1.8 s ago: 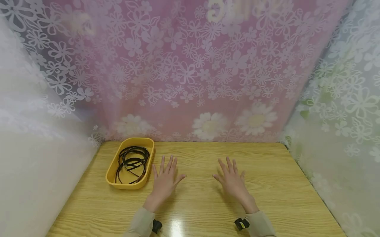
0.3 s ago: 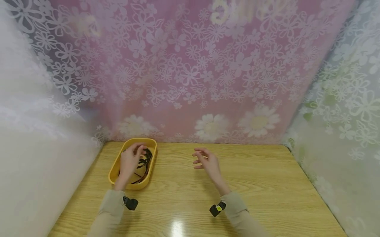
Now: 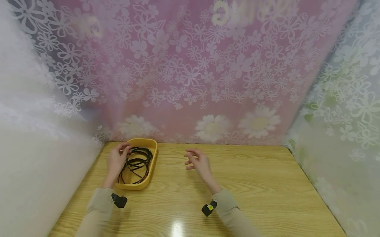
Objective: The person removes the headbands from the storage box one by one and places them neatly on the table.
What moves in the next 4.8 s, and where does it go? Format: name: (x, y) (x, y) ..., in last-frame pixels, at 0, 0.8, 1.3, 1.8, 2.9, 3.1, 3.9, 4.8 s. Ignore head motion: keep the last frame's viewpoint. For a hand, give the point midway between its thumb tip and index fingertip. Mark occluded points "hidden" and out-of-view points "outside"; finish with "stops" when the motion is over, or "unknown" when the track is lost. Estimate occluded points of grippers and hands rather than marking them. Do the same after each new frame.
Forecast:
yellow plastic storage box: (135, 165) (135, 165) (135, 164) (137, 164) (145, 164) (146, 164) (153, 164) (160, 164)
thin black toothed headband: (136, 163) (136, 163) (136, 163) (138, 163) (146, 163) (147, 163) (154, 163) (161, 163)
left hand: (135, 145) (123, 155) (123, 156) (125, 157) (132, 158) (134, 158) (140, 159) (147, 158)
right hand: (190, 151) (173, 155) (169, 157) (161, 160) (167, 161) (169, 161) (175, 161) (183, 160)

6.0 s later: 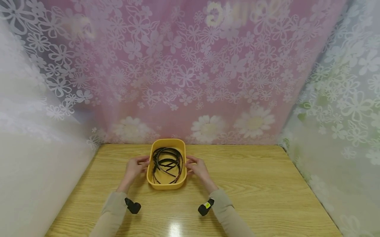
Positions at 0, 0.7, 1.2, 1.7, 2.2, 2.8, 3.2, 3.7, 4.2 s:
yellow plastic storage box: (167, 165) (176, 163) (182, 163) (188, 162) (194, 163) (195, 163) stops
thin black toothed headband: (167, 163) (175, 162) (180, 162) (186, 161) (191, 161) (193, 162) stops
left hand: (154, 159) (161, 159) (168, 158) (173, 158) (179, 158) stops
right hand: (190, 160) (198, 159) (204, 158) (209, 158) (215, 159) stops

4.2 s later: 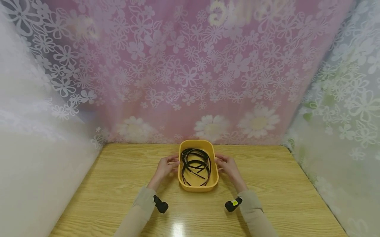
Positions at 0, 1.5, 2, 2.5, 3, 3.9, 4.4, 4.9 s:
yellow plastic storage box: (198, 166) (198, 175) (199, 179) (199, 182) stops
thin black toothed headband: (196, 164) (196, 173) (197, 176) (197, 179) stops
left hand: (183, 159) (183, 167) (183, 171) (183, 174) (183, 176) (184, 173) (183, 172) (185, 159)
right hand: (219, 157) (220, 166) (221, 170) (221, 173) (221, 175) (221, 171) (217, 179) (217, 180)

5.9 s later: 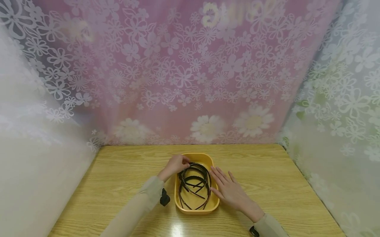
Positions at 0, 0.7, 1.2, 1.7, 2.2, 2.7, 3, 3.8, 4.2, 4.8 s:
thin black toothed headband: (195, 180) (195, 180) (195, 179) (195, 178) (195, 170) (192, 164) (189, 162) (176, 159) (163, 162) (145, 164)
left hand: (194, 164) (199, 167) (197, 165) (195, 163) (192, 156) (188, 150) (186, 148) (172, 145) (160, 148) (143, 152)

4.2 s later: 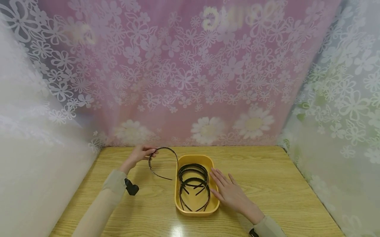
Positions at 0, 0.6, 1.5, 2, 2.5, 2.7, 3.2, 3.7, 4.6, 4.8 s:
thin black toothed headband: (163, 163) (146, 165) (138, 175) (134, 174) (128, 178) stops
left hand: (160, 149) (143, 153) (138, 162) (135, 164) (131, 165) (130, 165) (132, 158) (144, 149) (172, 150) (178, 151)

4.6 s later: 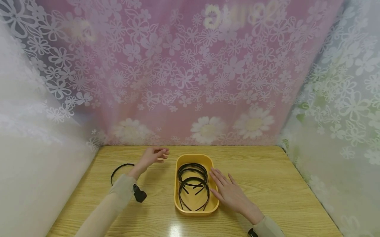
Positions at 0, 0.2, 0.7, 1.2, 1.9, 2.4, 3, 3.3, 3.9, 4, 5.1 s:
black toothed headband: (192, 179) (192, 179) (192, 179) (192, 179) (195, 182) (196, 182) (196, 182) (196, 182) (194, 177) (193, 175) (181, 166)
left hand: (171, 149) (178, 151) (191, 155) (195, 161) (196, 163) (197, 163) (195, 166) (196, 166) (192, 161) (191, 159) (177, 153)

